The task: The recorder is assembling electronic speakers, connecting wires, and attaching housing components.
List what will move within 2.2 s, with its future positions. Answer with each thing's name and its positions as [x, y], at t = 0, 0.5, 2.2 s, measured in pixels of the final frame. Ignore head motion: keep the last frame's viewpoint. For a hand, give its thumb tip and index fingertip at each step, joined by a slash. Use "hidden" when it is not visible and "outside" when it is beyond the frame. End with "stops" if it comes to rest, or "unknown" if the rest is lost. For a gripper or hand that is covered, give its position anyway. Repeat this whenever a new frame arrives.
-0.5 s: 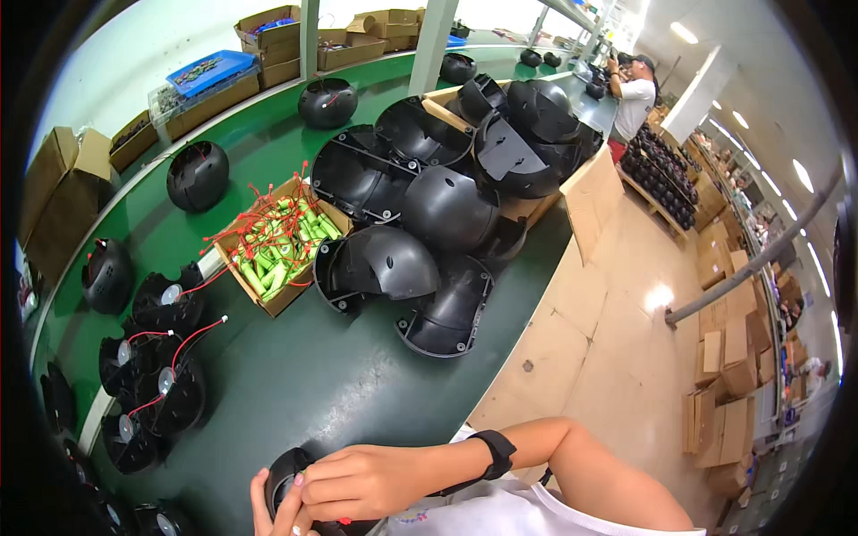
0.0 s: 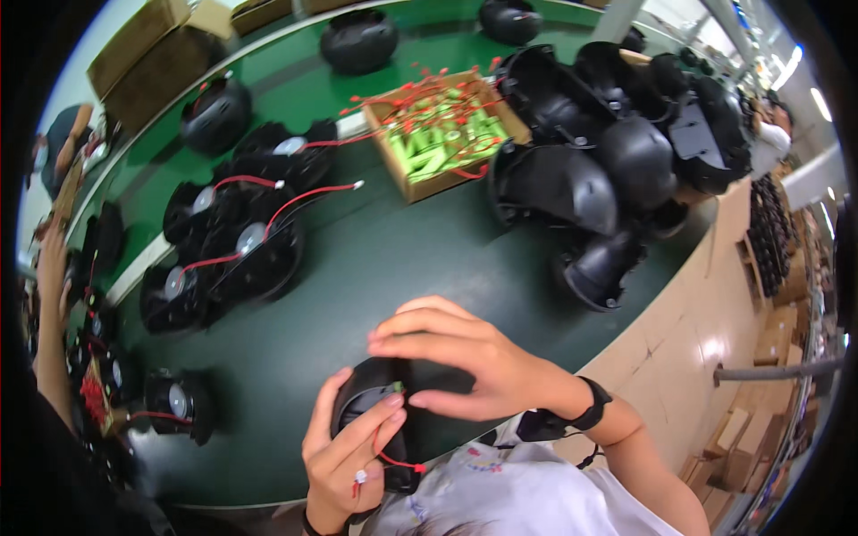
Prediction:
black speaker housing with green battery and red wires: [375, 418] [372, 437] [346, 405]
black curved plastic housing cover: [599, 268] [599, 268] [615, 304]
left hand: [382, 453]/[398, 413] [369, 471]/[394, 428] [319, 443]/[322, 388]
right hand: [418, 387]/[378, 345] [400, 414]/[369, 380] [652, 332]/[640, 296]

